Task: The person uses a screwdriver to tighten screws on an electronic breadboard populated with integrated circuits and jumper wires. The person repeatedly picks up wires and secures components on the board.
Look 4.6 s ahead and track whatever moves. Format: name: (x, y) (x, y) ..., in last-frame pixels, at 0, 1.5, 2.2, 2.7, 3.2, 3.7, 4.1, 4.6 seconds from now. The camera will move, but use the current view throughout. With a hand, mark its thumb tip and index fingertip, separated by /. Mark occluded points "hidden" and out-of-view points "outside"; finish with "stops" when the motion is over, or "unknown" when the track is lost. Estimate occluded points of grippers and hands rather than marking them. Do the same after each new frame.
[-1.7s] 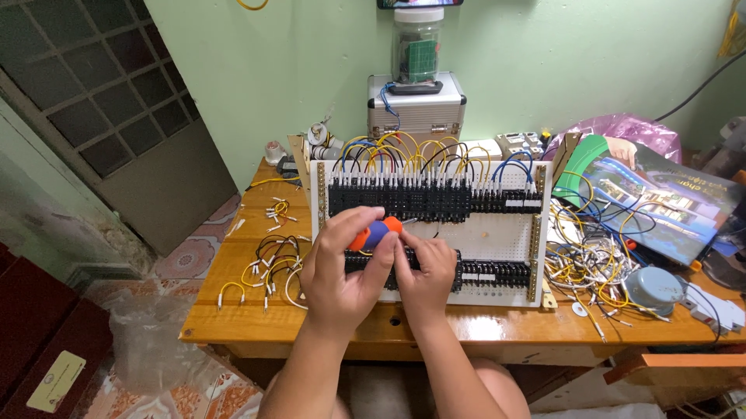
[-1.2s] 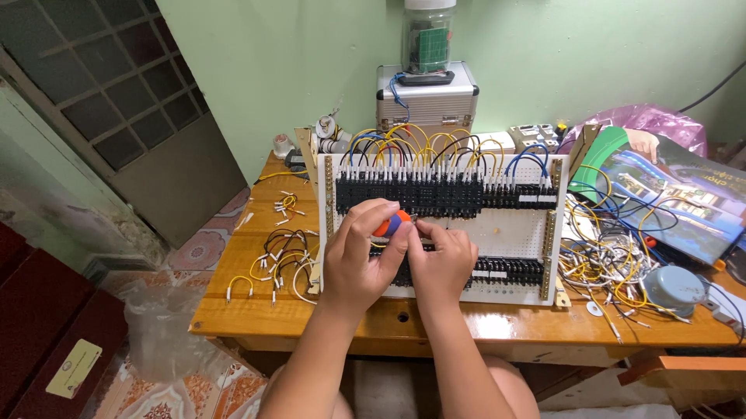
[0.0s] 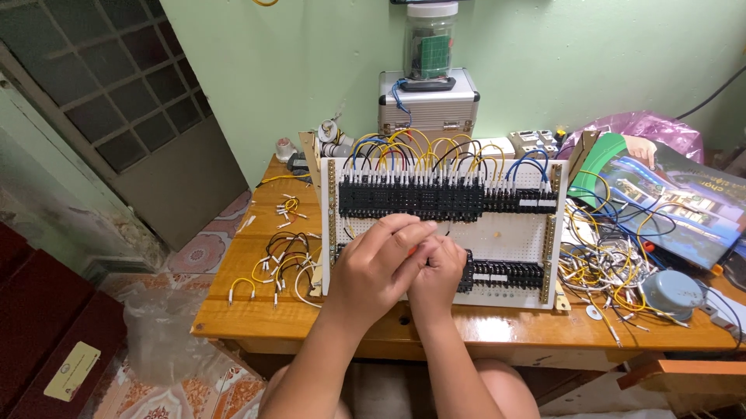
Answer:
orange and blue screwdriver: (415, 248) (421, 243) (416, 240) (425, 240) (400, 240) (400, 231) (401, 227) (401, 236)
left hand: (426, 246)/(433, 232) (426, 263)/(440, 222) (432, 243)/(423, 206) (443, 254)/(454, 237) (408, 239)/(414, 216) (404, 250)/(432, 229) (422, 247)/(413, 231) (407, 242)/(412, 201)
right hand: (414, 240)/(413, 262) (409, 247)/(404, 240) (411, 234)/(405, 243) (408, 242)/(413, 257) (405, 238)/(406, 240) (408, 237)/(410, 246) (406, 241)/(407, 239) (410, 238)/(409, 237)

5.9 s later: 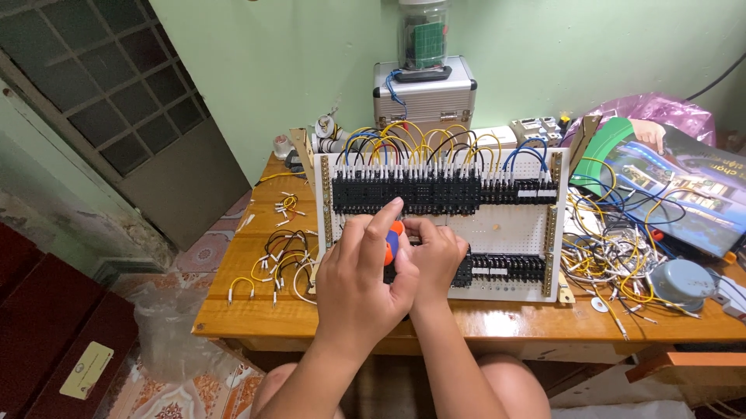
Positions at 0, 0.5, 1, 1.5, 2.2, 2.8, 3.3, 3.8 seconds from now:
orange and blue screwdriver: (393, 240) (394, 241) (394, 246) (371, 246) (346, 236) (346, 208) (368, 222) (375, 221)
left hand: (400, 251)/(396, 205) (401, 251)/(397, 208) (416, 245)/(404, 212) (394, 241)/(377, 227) (365, 232)/(347, 223) (344, 224)/(322, 192) (370, 227)/(358, 202) (381, 230)/(374, 213)
right hand: (399, 229)/(402, 233) (397, 231)/(403, 233) (396, 234)/(406, 232) (402, 228)/(406, 228) (401, 220)/(402, 220) (395, 230)/(400, 219) (397, 229)/(405, 219) (399, 231)/(416, 211)

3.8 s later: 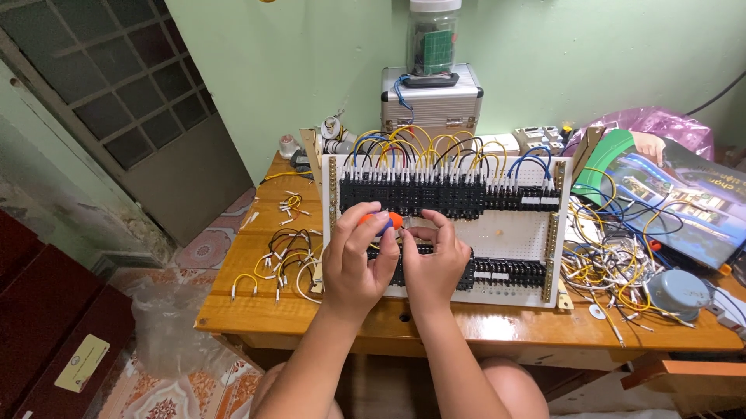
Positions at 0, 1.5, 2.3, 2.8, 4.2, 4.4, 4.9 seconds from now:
orange and blue screwdriver: (385, 222) (402, 233) (400, 231) hidden (402, 225) (404, 231) (399, 227)
left hand: (390, 231)/(385, 214) (413, 249)/(424, 234) (410, 247)/(425, 229) (399, 244)/(408, 220) (398, 241)/(408, 219) (416, 249)/(420, 234) (413, 240)/(421, 229)
right hand: (405, 233)/(423, 214) (407, 236)/(420, 215) (407, 235)/(416, 220) (404, 235)/(410, 225) (409, 235)/(414, 230) (409, 233)/(417, 231) (411, 231)/(405, 235)

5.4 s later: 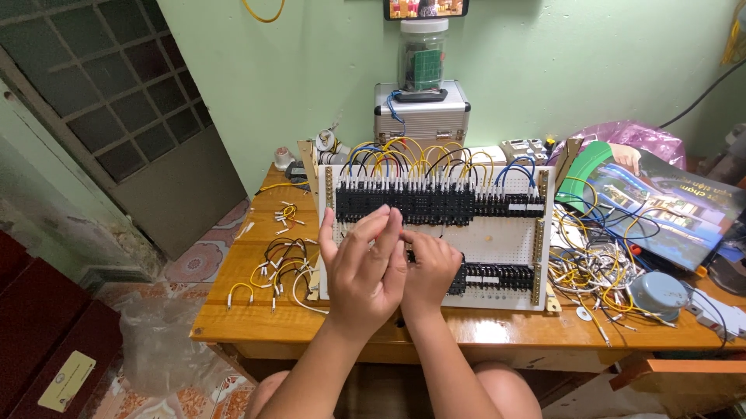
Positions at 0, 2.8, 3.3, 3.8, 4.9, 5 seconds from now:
white jumper wire: (294, 291) (295, 254) (407, 265) (447, 263) (430, 250) (431, 248)
right hand: (404, 239)/(398, 235) (320, 235)/(312, 229) (443, 199)/(441, 193) (489, 192)/(490, 187) (642, 223)/(676, 210) (646, 228)/(702, 213)

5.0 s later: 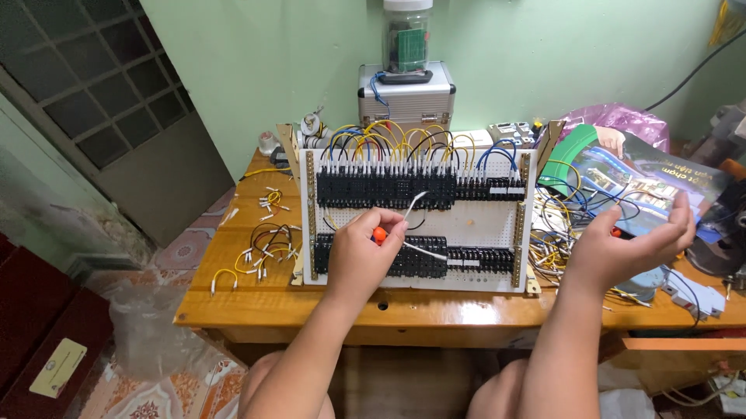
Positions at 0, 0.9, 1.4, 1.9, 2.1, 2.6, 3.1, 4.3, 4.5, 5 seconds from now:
orange and blue screwdriver: (380, 235) (389, 257) (269, 217) (201, 210) (208, 209) (250, 206) (268, 213) (279, 208) (282, 209) (273, 209)
white jumper wire: (402, 233) (407, 232) hidden hidden hidden (320, 221) (317, 230) hidden hidden (325, 235)
left hand: (402, 227)/(403, 228) (405, 248)/(407, 242) (275, 211)/(266, 175) (204, 213)/(173, 206) (221, 210)/(189, 212) (267, 200)/(251, 200) (284, 202)/(274, 200) (293, 220)/(297, 217) (294, 229)/(309, 206) (283, 215)/(280, 181)
right hand: (618, 213)/(670, 197) (402, 208)/(404, 203) (356, 214)/(359, 206) (355, 216)/(349, 206) (344, 219)/(343, 208) (329, 221)/(332, 207) (330, 220)/(329, 214) (327, 226)/(325, 232) (326, 222)/(331, 243) (322, 218)/(318, 226)

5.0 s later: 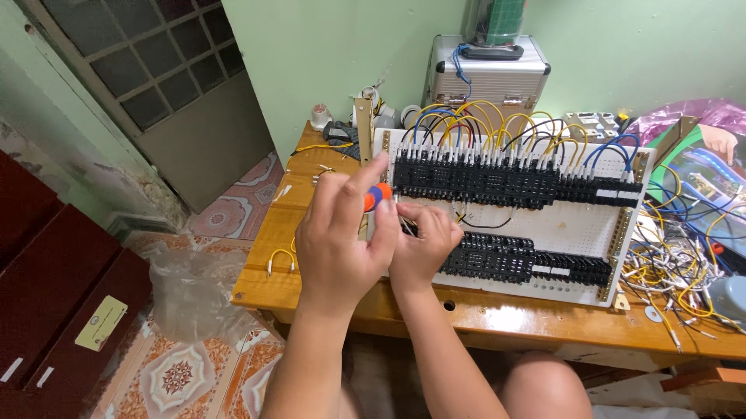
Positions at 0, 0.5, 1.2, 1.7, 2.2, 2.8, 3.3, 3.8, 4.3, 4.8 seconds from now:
orange and blue screwdriver: (375, 196) (376, 198) (376, 210) (378, 210) (386, 195) (393, 204) (394, 218) (386, 202) (397, 205) (449, 217)
white jumper wire: (403, 223) (405, 225) (405, 225) hidden hidden hidden hidden (404, 217) (434, 232) (462, 221)
left hand: (383, 202)/(389, 163) (385, 201)/(386, 170) (400, 200)/(388, 190) (403, 198)/(389, 188) (396, 197)/(398, 166) (401, 224)/(396, 174) (411, 224)/(396, 189) (387, 214)/(380, 183) (401, 212)/(404, 188) (473, 226)/(475, 207)
right hand: (399, 204)/(397, 213) (396, 199)/(397, 211) (402, 202)/(399, 218) (402, 198)/(396, 218) (402, 194)/(398, 209) (401, 199)/(400, 206) (405, 197)/(401, 209) (397, 213)/(403, 217) (479, 257)/(473, 253) (483, 213)/(511, 195)

